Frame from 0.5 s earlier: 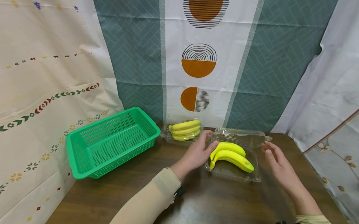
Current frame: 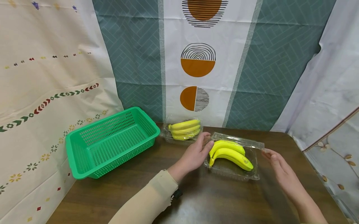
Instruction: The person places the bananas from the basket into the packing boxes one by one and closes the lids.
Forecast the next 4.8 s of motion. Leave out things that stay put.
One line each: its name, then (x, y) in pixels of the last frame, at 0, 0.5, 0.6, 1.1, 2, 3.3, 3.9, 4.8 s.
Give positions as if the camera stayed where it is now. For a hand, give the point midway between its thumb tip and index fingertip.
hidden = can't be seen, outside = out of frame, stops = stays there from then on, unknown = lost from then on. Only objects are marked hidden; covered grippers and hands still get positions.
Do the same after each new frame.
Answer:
left hand: (211, 138) (211, 142) (211, 143) (211, 148) (209, 153) (205, 164) stops
right hand: (266, 153) (266, 157) (266, 158) (262, 160) (255, 165) (257, 170) stops

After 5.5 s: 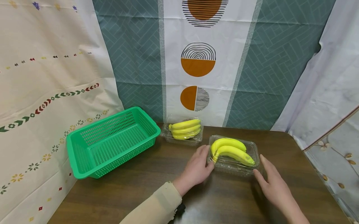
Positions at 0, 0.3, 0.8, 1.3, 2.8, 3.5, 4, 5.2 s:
clear plastic clamshell box with bananas: (233, 155) (233, 155) (233, 155) (233, 155) (233, 148) (231, 143) (230, 140) hidden
left hand: (210, 154) (214, 156) (221, 163) (223, 168) (223, 160) (223, 154) (222, 150) unknown
right hand: (256, 162) (249, 164) (245, 172) (244, 173) (243, 163) (242, 156) (240, 152) unknown

